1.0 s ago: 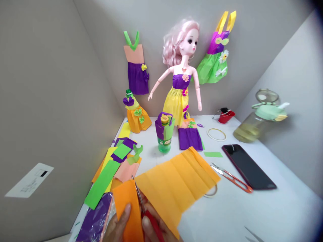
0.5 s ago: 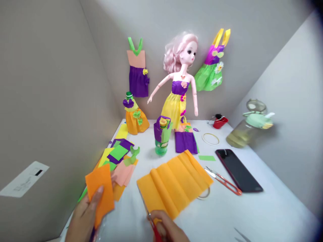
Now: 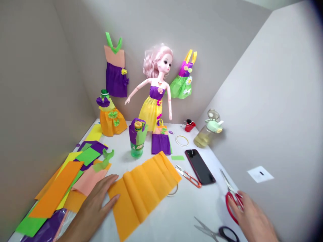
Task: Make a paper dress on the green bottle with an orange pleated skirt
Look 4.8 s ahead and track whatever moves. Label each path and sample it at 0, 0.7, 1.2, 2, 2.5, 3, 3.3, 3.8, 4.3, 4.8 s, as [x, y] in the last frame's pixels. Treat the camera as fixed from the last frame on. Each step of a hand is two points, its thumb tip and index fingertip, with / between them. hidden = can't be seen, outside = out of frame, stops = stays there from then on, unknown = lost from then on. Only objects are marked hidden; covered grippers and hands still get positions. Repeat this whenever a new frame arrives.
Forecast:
large orange crepe paper sheet: [143, 190] [146, 189] [135, 201] [143, 192] [146, 191] [148, 195] [147, 196] stops
red-handled scissors: [232, 195] [210, 164] stops
left hand: [114, 192]/[116, 177] [125, 184]/[125, 185] unknown
right hand: [231, 200]/[235, 196] [166, 161]/[167, 159] [163, 175]/[163, 179] [158, 174]/[159, 168] [160, 169]/[160, 173] [162, 167]/[163, 171] [162, 168]/[161, 171] [161, 169]/[161, 174] stops

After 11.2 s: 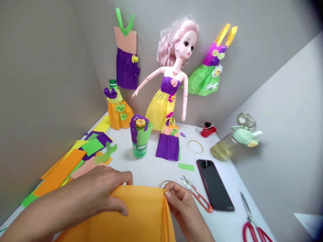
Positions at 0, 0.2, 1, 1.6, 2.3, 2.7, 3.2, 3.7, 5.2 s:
large orange crepe paper sheet: [134, 216] [124, 210] [125, 218] [125, 223] [126, 225] [127, 225] [127, 225] [126, 227] [130, 226]
right hand: [165, 191]/[165, 195] [160, 189]/[161, 193] [157, 187]/[159, 192] [157, 188]/[159, 190] [157, 190]/[158, 188] [158, 189]/[159, 193] [158, 189]/[159, 194] [157, 191]/[157, 192] [158, 191]/[158, 195]

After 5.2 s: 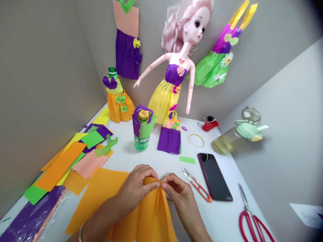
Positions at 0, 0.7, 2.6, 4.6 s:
large orange crepe paper sheet: [134, 216] [134, 217] [152, 189] [155, 189]
right hand: [161, 183]/[161, 187] [161, 184]/[161, 187] [182, 174]/[180, 175] [181, 183]/[179, 184]

